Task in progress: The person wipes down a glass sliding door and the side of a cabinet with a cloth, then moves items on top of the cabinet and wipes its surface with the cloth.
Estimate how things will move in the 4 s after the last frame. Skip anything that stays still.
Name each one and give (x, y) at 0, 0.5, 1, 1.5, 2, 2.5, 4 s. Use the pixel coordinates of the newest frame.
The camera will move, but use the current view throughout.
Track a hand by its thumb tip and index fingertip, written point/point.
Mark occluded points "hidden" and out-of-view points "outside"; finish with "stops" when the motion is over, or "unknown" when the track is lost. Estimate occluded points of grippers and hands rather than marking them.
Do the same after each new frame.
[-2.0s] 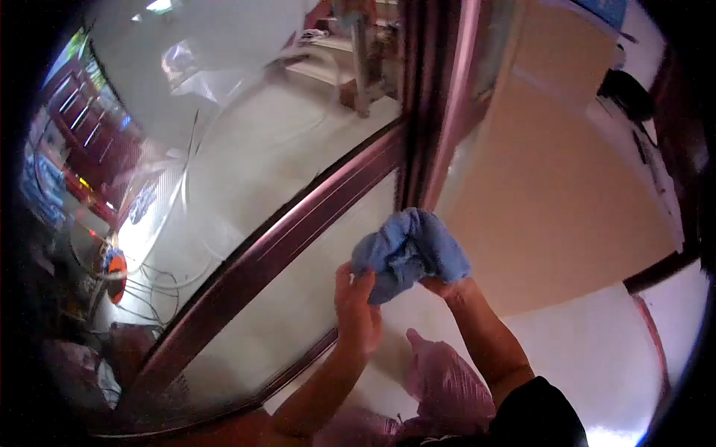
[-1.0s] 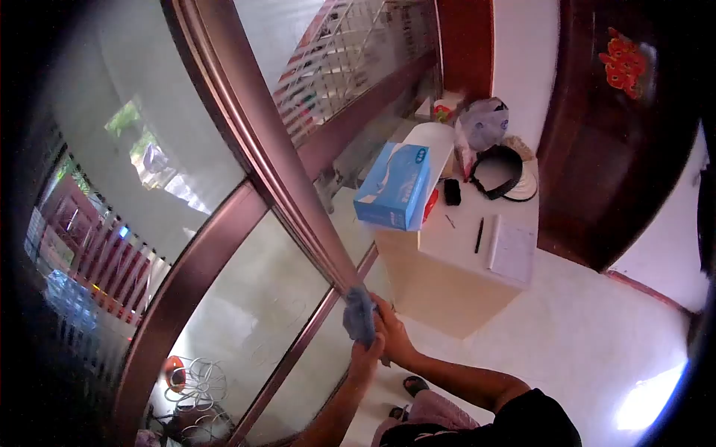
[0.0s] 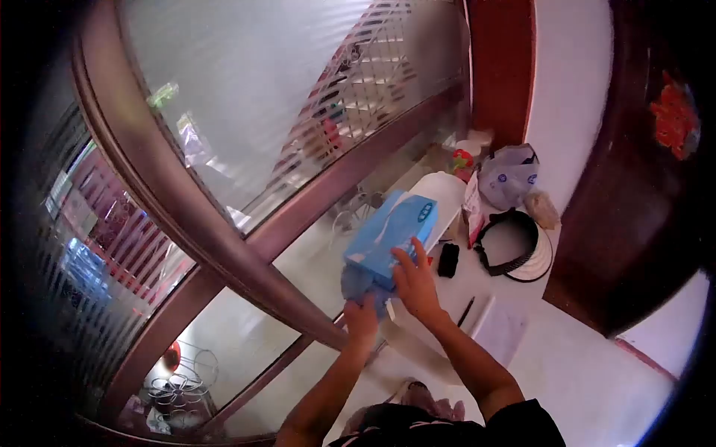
blue cleaning cloth: (364, 286) (279, 274) (257, 251) (167, 154) (198, 28) outside hidden
left hand: (369, 289)/(365, 297) (299, 292)/(284, 273) (264, 281)/(272, 251) (195, 211)/(190, 165) (188, 77)/(198, 39) (172, 20)/outside unknown
right hand: (395, 270)/(394, 250) (342, 306)/(338, 300) (292, 299)/(283, 282) (181, 182)/(182, 136) (201, 43)/(210, 3) outside unknown

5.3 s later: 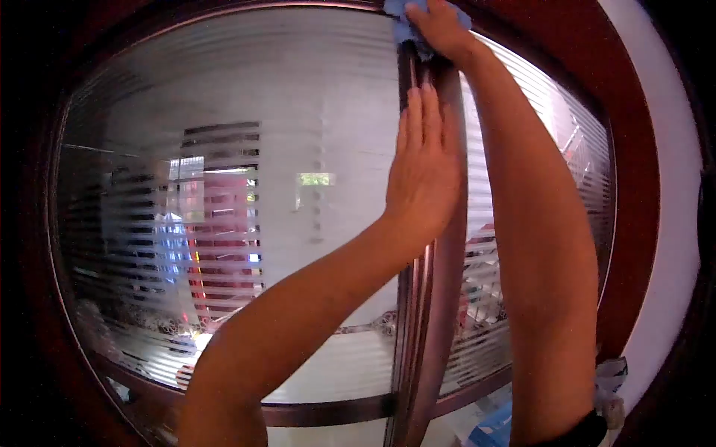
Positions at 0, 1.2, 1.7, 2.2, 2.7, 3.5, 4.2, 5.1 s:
blue cleaning cloth: (423, 22) (535, 304) (503, 357) (462, 371) (515, 359) (526, 345) (562, 324) (574, 302)
left hand: (441, 149)/(444, 103) (471, 326)/(487, 294) (461, 325)/(480, 300) (478, 327)/(489, 301) (455, 308)/(481, 289) (459, 322)/(487, 295) (528, 372)/(531, 351) (577, 316)/(577, 300)
right hand: (406, 14)/outside (526, 301)/(547, 291) (487, 359)/(516, 345) (434, 385)/(471, 362) (498, 368)/(525, 343) (511, 360)/(527, 332) (553, 333)/(560, 313) (580, 316)/(579, 298)

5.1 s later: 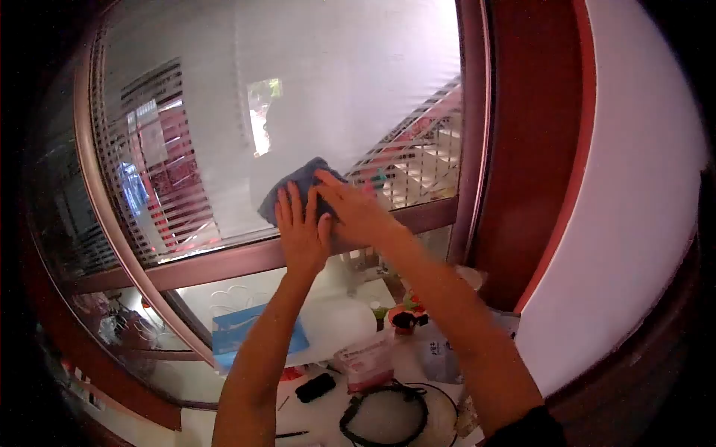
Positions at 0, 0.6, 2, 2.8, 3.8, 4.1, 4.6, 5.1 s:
blue cleaning cloth: (304, 192) (431, 183) (350, 37) (267, 2) (453, 88) (455, 158) (475, 157) (462, 203)
left hand: (327, 217)/(311, 190) (436, 209)/(445, 190) (363, 74)/(364, 38) (235, 34)/(240, 4) (439, 122)/(452, 97) (440, 188)/(449, 164) (462, 182)/(472, 160) (447, 226)/(458, 203)
right hand: (332, 219)/(320, 187) (449, 186)/(451, 160) (345, 56)/(353, 28) (250, 45)/(248, 15) (453, 123)/(455, 97) (453, 187)/(450, 164) (481, 185)/(473, 166) (456, 227)/(460, 204)

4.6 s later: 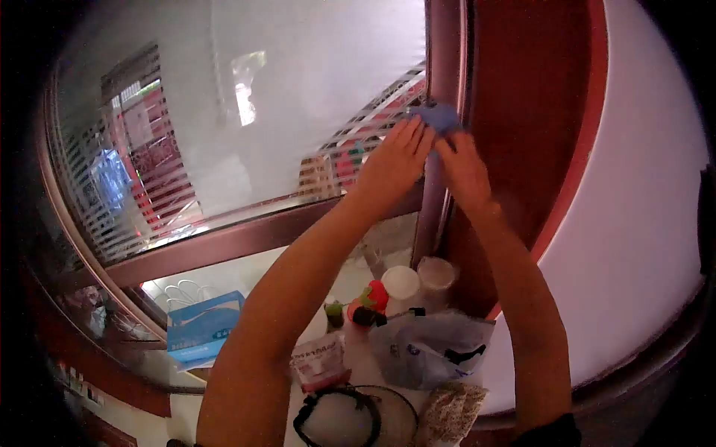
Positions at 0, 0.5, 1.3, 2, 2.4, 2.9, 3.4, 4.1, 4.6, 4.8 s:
blue cleaning cloth: (434, 127) (424, 186) (350, 211) (350, 211) (240, 239) (136, 273) (112, 262) (187, 238) (331, 200) (375, 196)
left hand: (415, 160)/(427, 131) (404, 213)/(417, 186) (337, 242)/(343, 226) (341, 239)/(343, 230) (234, 268)/(234, 260) (138, 295)/(137, 287) (115, 282)/(107, 266) (187, 265)/(181, 247) (322, 237)/(326, 216) (362, 227)/(366, 211)
right hand: (446, 164)/(433, 140) (417, 214)/(421, 186) (367, 241)/(357, 215) (355, 235)/(352, 208) (252, 263)/(240, 243) (146, 291)/(134, 277) (121, 276)/(110, 265) (205, 256)/(187, 242) (353, 223)/(336, 201) (386, 219)/(381, 198)

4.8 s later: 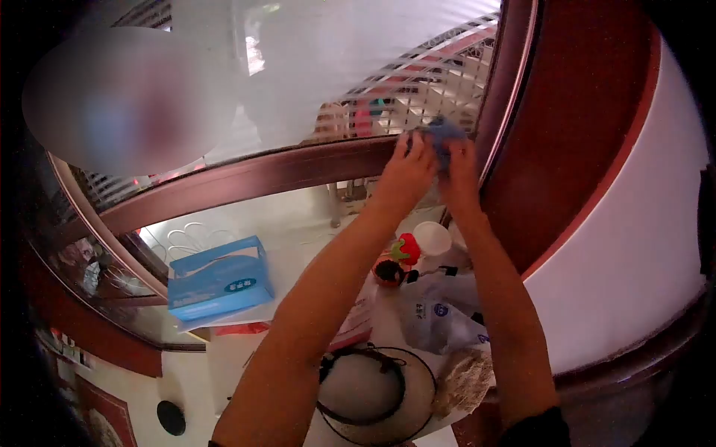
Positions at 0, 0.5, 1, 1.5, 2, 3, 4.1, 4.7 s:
blue cleaning cloth: (440, 141) (442, 178) (346, 196) (410, 192) (421, 194) (224, 231) (102, 239) (143, 272)
left hand: (422, 171)/(429, 155) (417, 201)/(428, 181) (321, 222)/(333, 201) (388, 218)/(397, 197) (401, 220)/(409, 207) (219, 264)/(212, 243) (100, 238)/(100, 234) (143, 278)/(142, 278)
right hand: (445, 168)/(446, 144) (429, 193)/(445, 176) (341, 219)/(349, 190) (402, 207)/(414, 187) (411, 212)/(423, 195) (239, 237)/(229, 223) (113, 249)/(103, 227) (147, 289)/(144, 269)

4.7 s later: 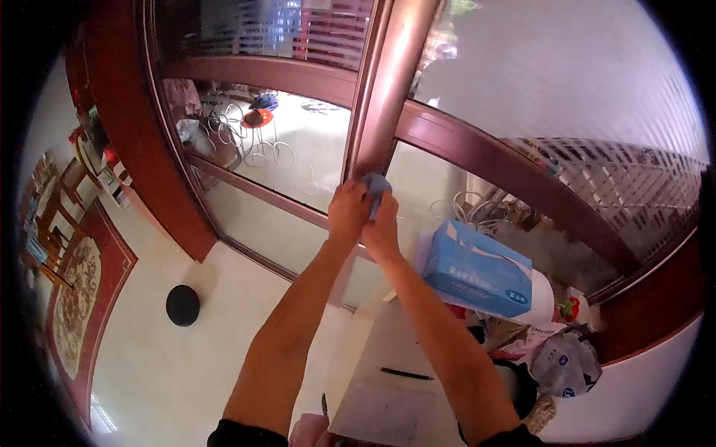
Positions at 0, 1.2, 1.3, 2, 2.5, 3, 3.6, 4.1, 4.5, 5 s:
blue cleaning cloth: (374, 192) (350, 163) (360, 232) (336, 421) (210, 374) (228, 347) (259, 294) (341, 223) (346, 256) (347, 270)
left hand: (368, 198)/(364, 196) (358, 189)/(360, 182) (362, 263)/(367, 256) (309, 397)/(303, 393) (183, 355)/(184, 349) (204, 332)/(211, 328) (260, 285)/(270, 290) (324, 234)/(340, 225) (332, 253)/(349, 257) (338, 270)/(351, 272)
right hand: (366, 213)/(377, 190) (373, 167)/(362, 167) (383, 213)/(369, 208) (389, 403)/(373, 403) (226, 359)/(229, 361) (241, 338)/(235, 332) (261, 288)/(281, 288) (291, 293)/(293, 290) (280, 297)/(282, 293) (330, 283)/(339, 283)

